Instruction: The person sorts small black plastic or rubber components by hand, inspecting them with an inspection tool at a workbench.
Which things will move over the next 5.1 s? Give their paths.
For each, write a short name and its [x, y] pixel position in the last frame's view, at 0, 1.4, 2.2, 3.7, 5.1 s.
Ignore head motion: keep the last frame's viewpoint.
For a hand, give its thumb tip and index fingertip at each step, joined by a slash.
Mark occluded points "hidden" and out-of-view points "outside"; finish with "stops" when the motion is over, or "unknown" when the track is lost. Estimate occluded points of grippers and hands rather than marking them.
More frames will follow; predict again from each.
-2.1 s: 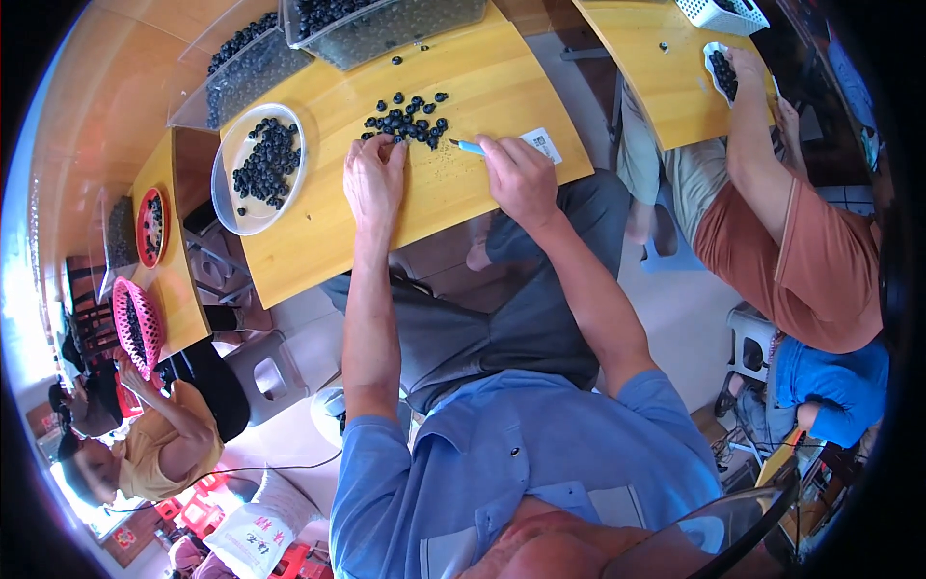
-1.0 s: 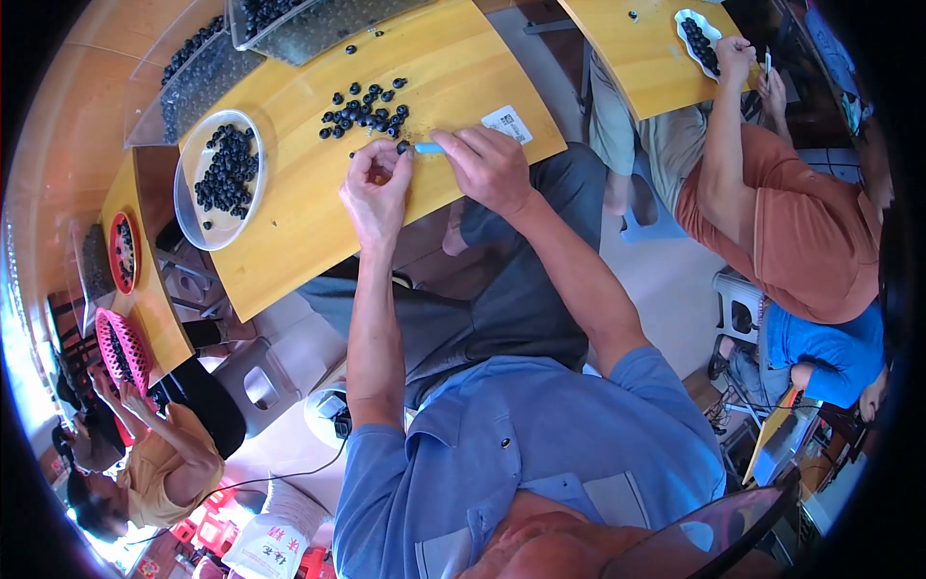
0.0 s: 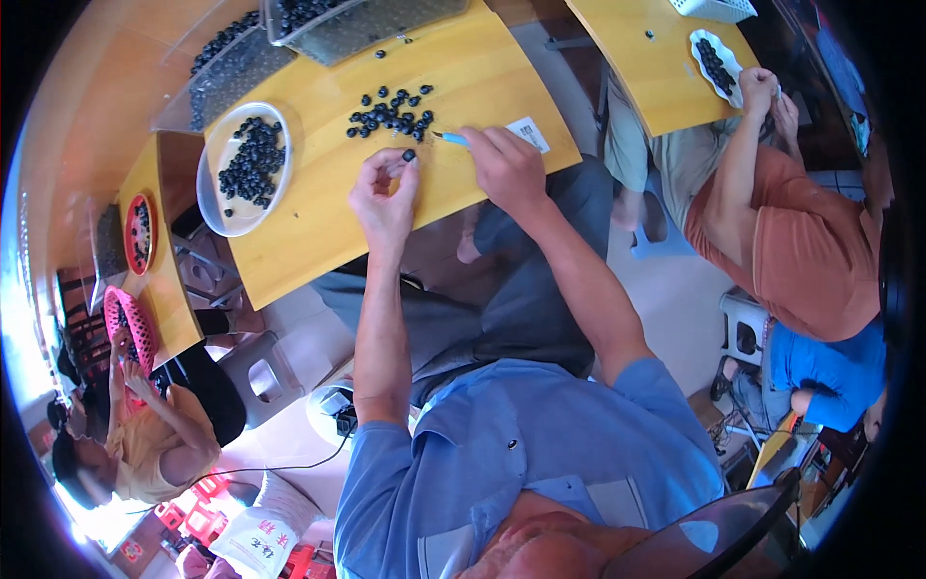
blue-handled inspection tool: [454, 139] [452, 142] [456, 148] [463, 143] [449, 158]
small black component: hidden [366, 73] hidden [399, 157] [428, 157]
left hand: [411, 160]/[400, 150] [365, 75]/[362, 67] [383, 124]/[377, 125] [408, 157]/[401, 146] [431, 161]/[416, 144]

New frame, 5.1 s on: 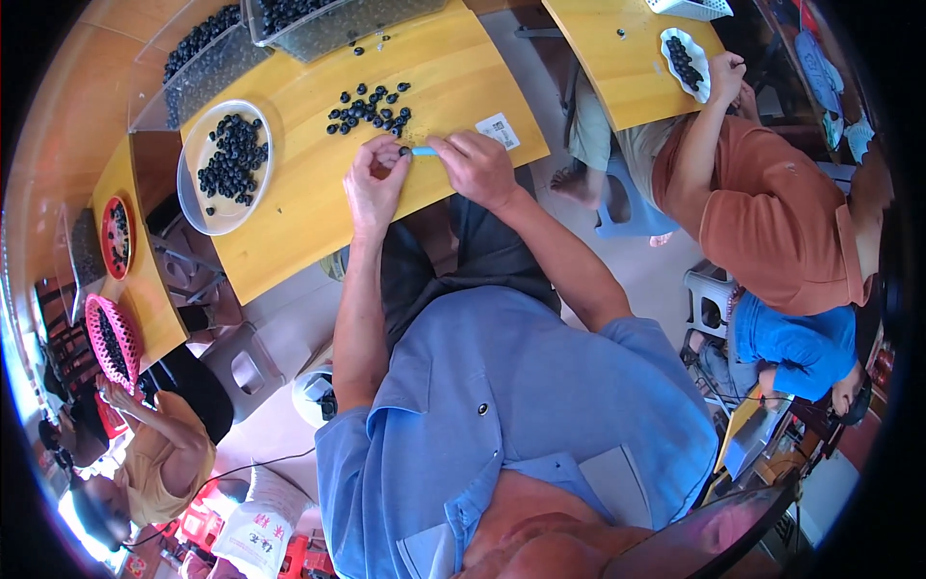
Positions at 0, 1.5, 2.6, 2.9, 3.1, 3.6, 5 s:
small black component: hidden hidden [407, 149] [406, 148] [395, 146] [399, 145] [378, 148]
left hand: [406, 154]/[392, 138] [233, 157]/[226, 147] [413, 151]/[399, 145] [411, 150]/[401, 138] [401, 148]/[393, 137] [402, 149]/[393, 139] [381, 153]/[371, 147]

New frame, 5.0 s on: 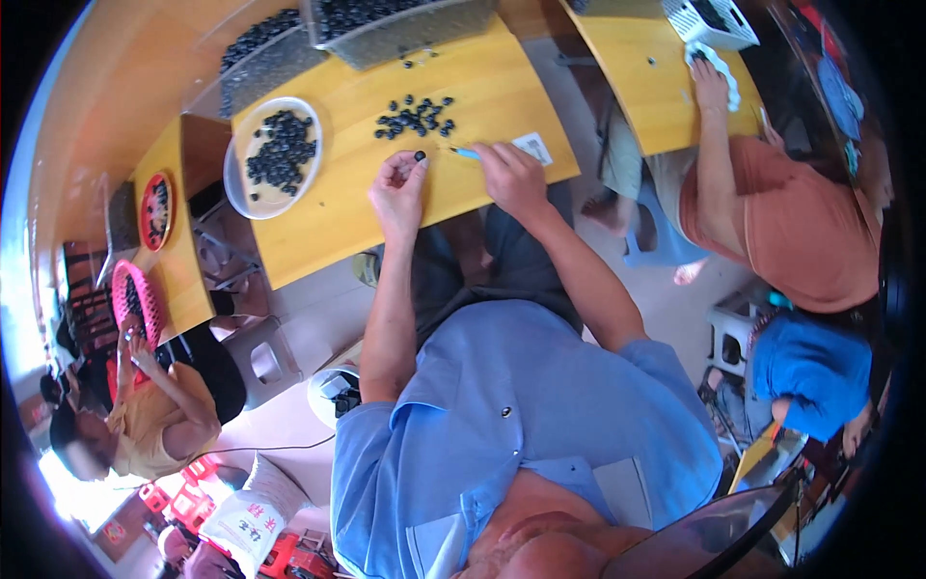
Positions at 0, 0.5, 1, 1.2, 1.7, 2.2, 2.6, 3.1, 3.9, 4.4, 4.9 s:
small black component: hidden hidden [378, 130] [372, 133] [431, 156] [438, 161] [442, 162] [443, 162] [398, 151] hidden hidden
left hand: [423, 161]/[414, 155] [306, 150]/[296, 139] [382, 136]/[374, 125] [377, 136]/[368, 129] [433, 161]/[428, 148] [444, 166]/[435, 145] [446, 166]/[435, 143] [445, 166]/[432, 142] [402, 158]/[394, 149] [383, 134]/[372, 128] [405, 151]/[396, 145]

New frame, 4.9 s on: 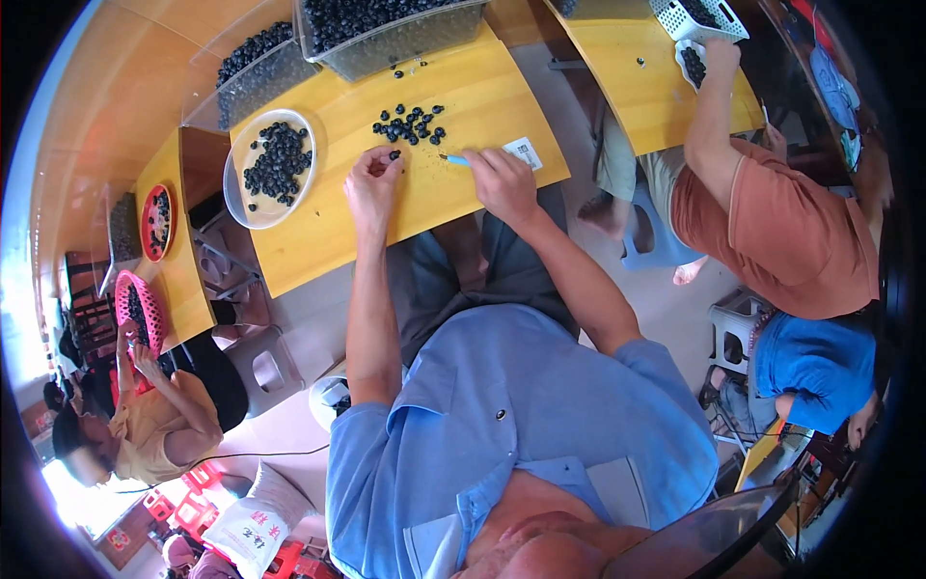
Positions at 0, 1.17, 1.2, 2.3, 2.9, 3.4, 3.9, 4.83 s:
small black component: [395, 155] [436, 167] [436, 167] hidden hidden hidden hidden hidden
small black component: hidden hidden hidden hidden [411, 149] [411, 150] [422, 158] [437, 165]
left hand: [397, 160]/[388, 154] [437, 171]/[422, 151] [437, 171]/[422, 152] [279, 165]/[272, 158] [407, 154]/[408, 141] [408, 151]/[406, 144] [423, 164]/[417, 156] [439, 170]/[431, 164]

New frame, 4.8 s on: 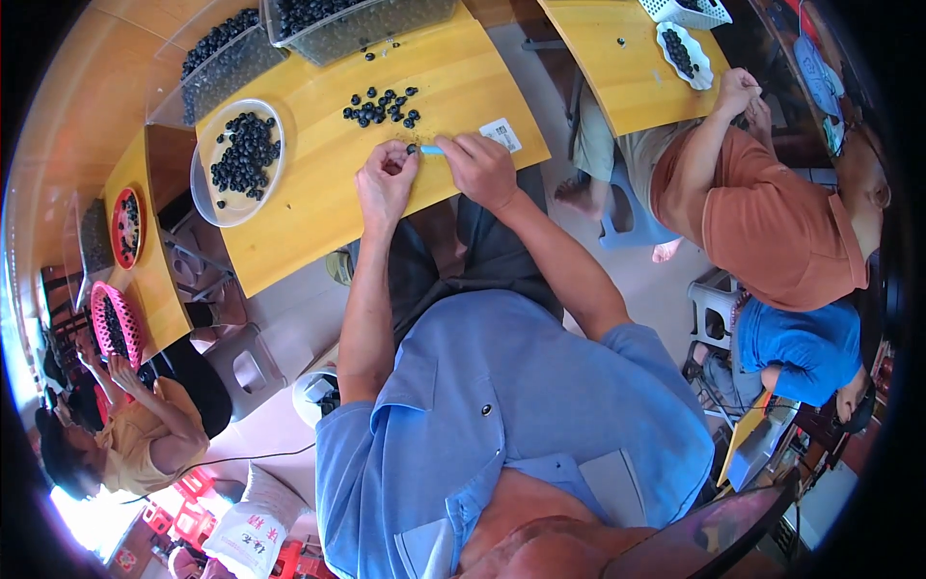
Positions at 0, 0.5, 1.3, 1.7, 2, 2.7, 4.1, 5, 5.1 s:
small black component: [411, 149] [384, 151] hidden hidden hidden hidden hidden hidden hidden
small black component: hidden hidden hidden hidden [408, 140] [405, 149] [412, 151] [284, 143] hidden
left hand: [413, 154]/[404, 148] [385, 155]/[377, 149] [408, 131]/[408, 120] [399, 137]/[388, 130] [410, 144]/[397, 137] [414, 152]/[401, 142] [415, 155]/[406, 149] [289, 146]/[279, 144] [253, 148]/[239, 137]

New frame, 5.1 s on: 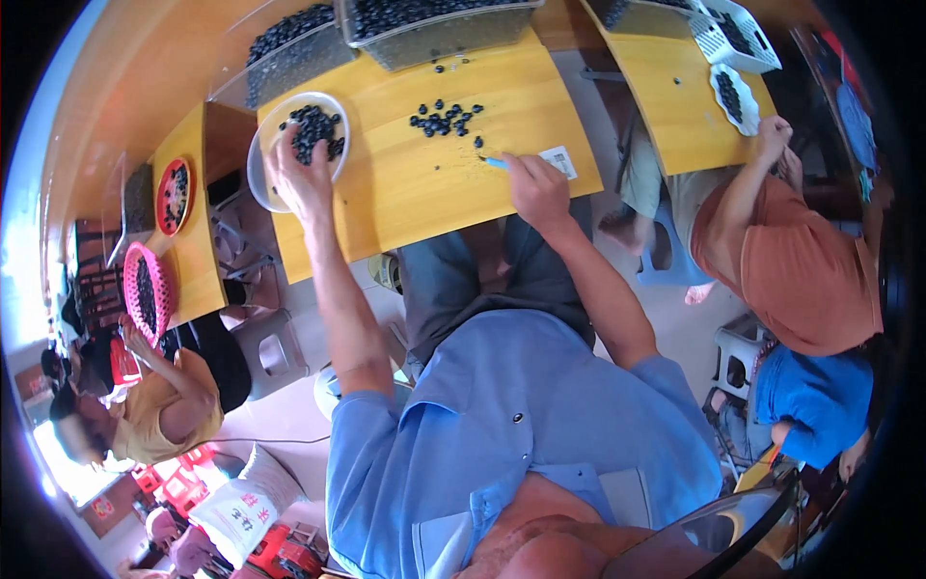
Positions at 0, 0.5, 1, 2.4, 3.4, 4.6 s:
small black component: [479, 142] [478, 143] [475, 145] [470, 165] [447, 163] hidden
left hand: [315, 140]/[302, 128] [470, 135]/[479, 131] [465, 148]/[467, 137] [469, 171]/[461, 163] [445, 168]/[435, 161] [432, 151]/[424, 139]

